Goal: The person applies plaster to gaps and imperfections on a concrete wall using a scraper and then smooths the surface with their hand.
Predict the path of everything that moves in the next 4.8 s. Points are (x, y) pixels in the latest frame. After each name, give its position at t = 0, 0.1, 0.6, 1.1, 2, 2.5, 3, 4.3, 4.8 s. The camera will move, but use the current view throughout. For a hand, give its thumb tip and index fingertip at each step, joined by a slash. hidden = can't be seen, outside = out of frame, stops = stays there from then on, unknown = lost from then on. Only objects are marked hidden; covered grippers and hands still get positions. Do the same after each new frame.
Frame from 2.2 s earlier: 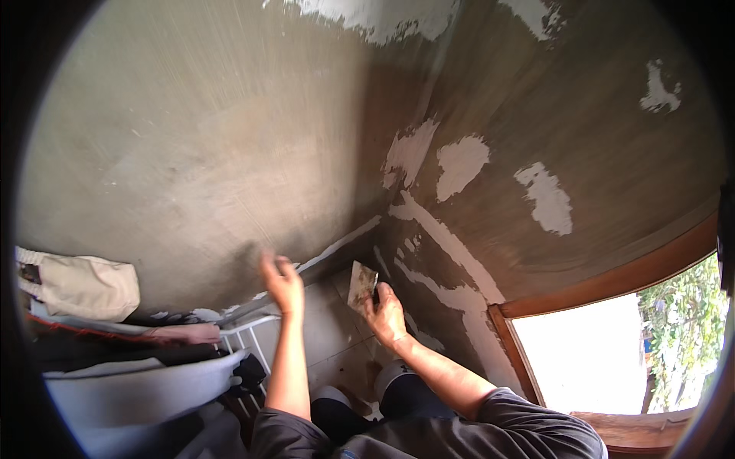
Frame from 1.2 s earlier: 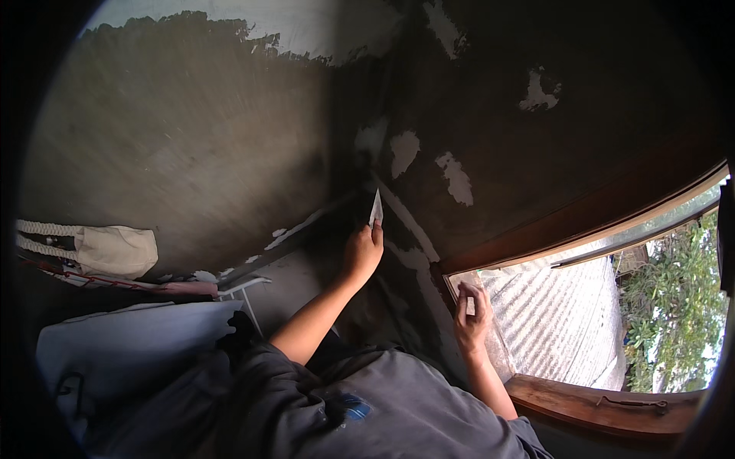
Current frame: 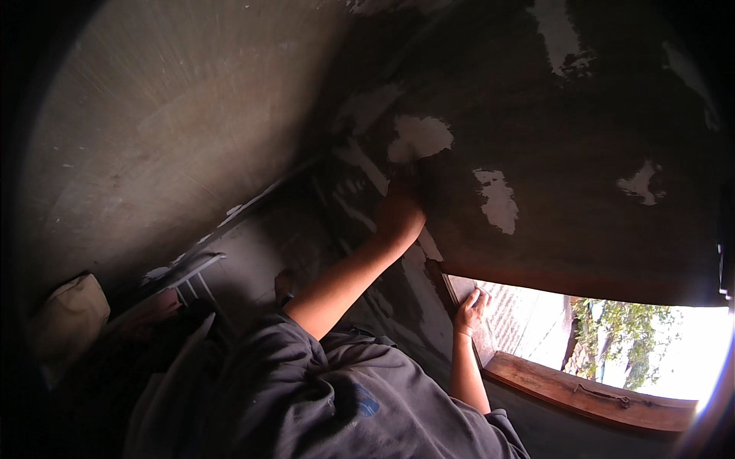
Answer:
flat metal plaster scraper: (405, 174) (411, 171) (400, 150) (413, 146) (412, 155) (395, 141) (429, 162) (421, 162) (409, 124)
left hand: (414, 193)/(410, 166) (417, 191)/(413, 165) (406, 170)/(400, 153) (413, 168)/(411, 139) (410, 176)/(410, 157) (403, 168)/(404, 158) (430, 186)/(428, 166) (424, 177)/(422, 149) (406, 121)/(406, 109)

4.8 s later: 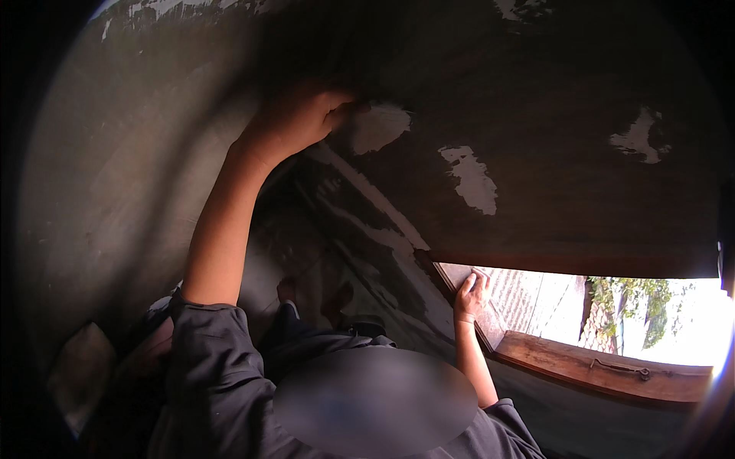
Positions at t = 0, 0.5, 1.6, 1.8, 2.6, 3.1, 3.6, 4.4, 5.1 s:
flat metal plaster scraper: (358, 112) (376, 108) (380, 111) (381, 119) (376, 109) (385, 121) (386, 120) (306, 136) (344, 113)
left hand: (354, 110)/(353, 97) (356, 97)/(352, 85) (372, 96)/(369, 85) (370, 107)/(367, 102) (359, 100)/(363, 92) (367, 117)/(369, 102) (361, 112)/(362, 104) (320, 146)/(316, 141) (349, 120)/(342, 105)

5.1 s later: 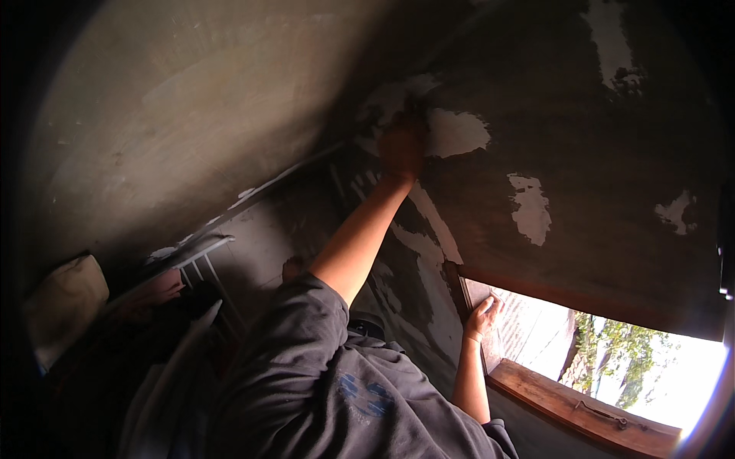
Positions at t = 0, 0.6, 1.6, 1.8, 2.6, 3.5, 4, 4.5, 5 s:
flat metal plaster scraper: (413, 112) (406, 125) (376, 139) (364, 136) (358, 232) (449, 258) (637, 166) (621, 51) (656, 64)
left hand: (417, 121)/(413, 105) (404, 139)/(404, 128) (383, 141)/(383, 133) (372, 150)/(370, 138) (362, 217)/(357, 189) (398, 238)/(393, 222) (334, 212)/(338, 212) (284, 221)/(287, 223) (265, 226)/(267, 228)
right hand: (491, 297)/(491, 293) (490, 299)/(491, 295) (489, 300)/(489, 295) (486, 299)/(487, 294) (459, 298)/(469, 290) (452, 282)/(454, 278) (634, 205)/(649, 189) (641, 77)/(653, 91) (660, 66)/(672, 83)

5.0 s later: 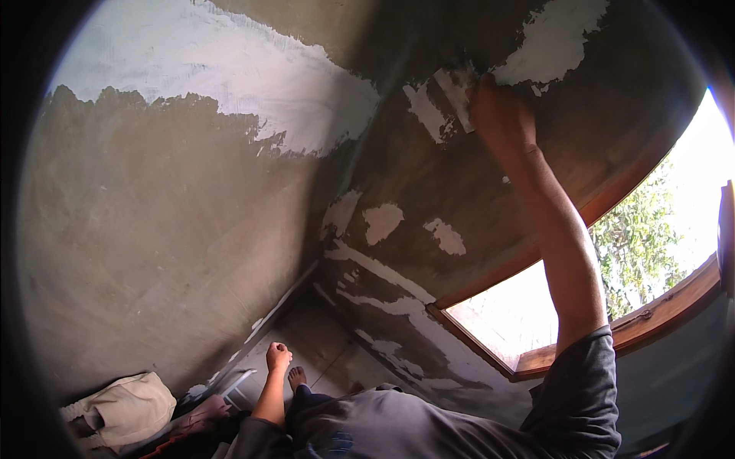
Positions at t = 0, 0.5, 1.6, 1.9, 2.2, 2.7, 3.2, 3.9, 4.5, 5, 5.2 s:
flat metal plaster scraper: (462, 95) (431, 100) (424, 102) (433, 108) (434, 105) (408, 126) (532, 141) (443, 160) (372, 288) (447, 246) (467, 230)
left hand: (283, 345)/(285, 346) (276, 349)/(278, 350) (275, 356)/(276, 356) (275, 355)/(276, 356) (274, 355)/(276, 356) (273, 357)/(274, 359) (271, 363)/(271, 365) (273, 361)/(273, 363) (263, 370)/(263, 372) (256, 321)/(259, 320) (240, 292)/(243, 285)
right hand: (463, 95)/(479, 94) (442, 96)/(452, 94) (433, 103)/(443, 102) (439, 105)/(450, 105) (435, 103)/(447, 104) (419, 127)/(426, 124) (544, 147)/(558, 146) (452, 170)/(469, 170) (382, 289)/(387, 284) (456, 256)/(465, 256) (474, 235)/(484, 236)

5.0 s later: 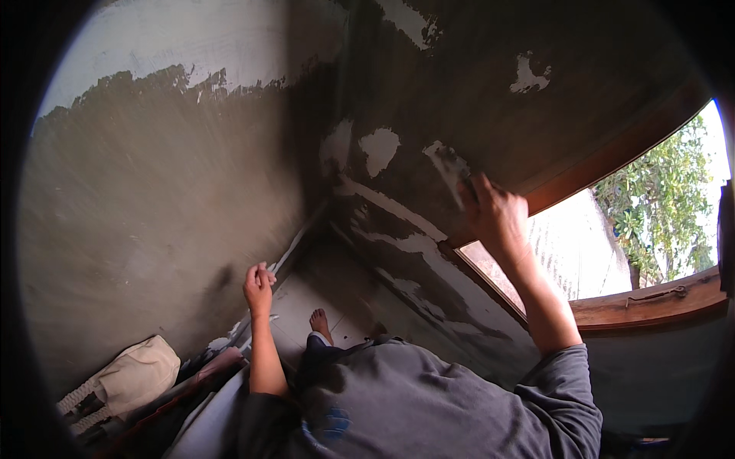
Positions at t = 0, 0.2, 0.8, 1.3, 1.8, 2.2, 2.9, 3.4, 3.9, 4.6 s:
flat metal plaster scraper: (452, 174) (475, 156) (440, 157) (457, 158) (404, 135) (377, 157) (359, 143) (351, 167) (345, 172) (308, 174)
left hand: (261, 268)/(264, 266) (230, 241)/(234, 234) (156, 237)/(161, 223) (154, 239)/(160, 226) (155, 239)/(160, 225) (156, 240)/(162, 226) (158, 241)/(162, 227) (162, 237)/(166, 226) (163, 241)/(167, 231) unknown
right hand: (463, 188)/(475, 188) (485, 163)/(498, 164) (452, 160)/(465, 162) (460, 160)/(474, 164) (419, 143)/(419, 142) (390, 162)/(394, 162) (372, 154)/(376, 153) (363, 168)/(365, 171) (353, 181)/(356, 181) (304, 181)/(317, 177)

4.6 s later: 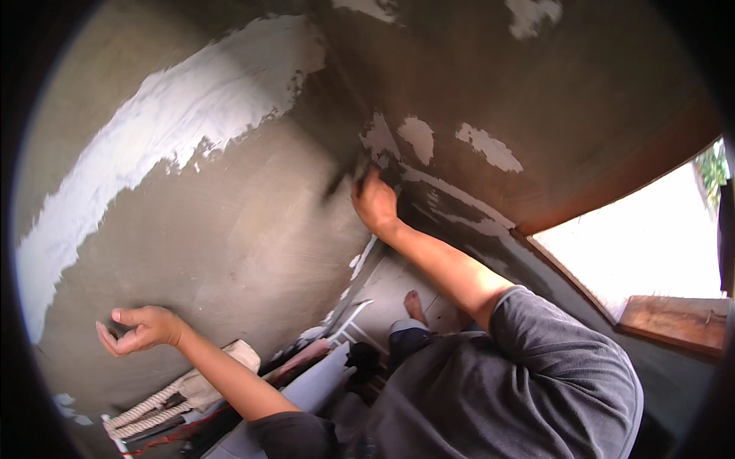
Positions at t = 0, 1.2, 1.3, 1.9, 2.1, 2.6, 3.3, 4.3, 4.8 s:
flat metal plaster scraper: (363, 172) (363, 154) (357, 156) (362, 156) (369, 153) (375, 171) (391, 212) (316, 113) (322, 114)
left hand: (116, 303)/(105, 315) (120, 283)/(105, 296) (120, 284)/(106, 297) (119, 280)/(103, 296) (119, 282)/(103, 297) (120, 282)/(104, 297) (125, 285)/(111, 295) (124, 280)/(110, 289) (123, 278)/(109, 290)
right hand: (360, 180)/(373, 172) (343, 169)/(363, 149) (341, 170)/(361, 148) (347, 169)/(373, 143) (349, 168)/(375, 149) (364, 174)/(376, 164) (395, 219)/(400, 217) (330, 110)/(326, 108) (334, 111)/(330, 113)

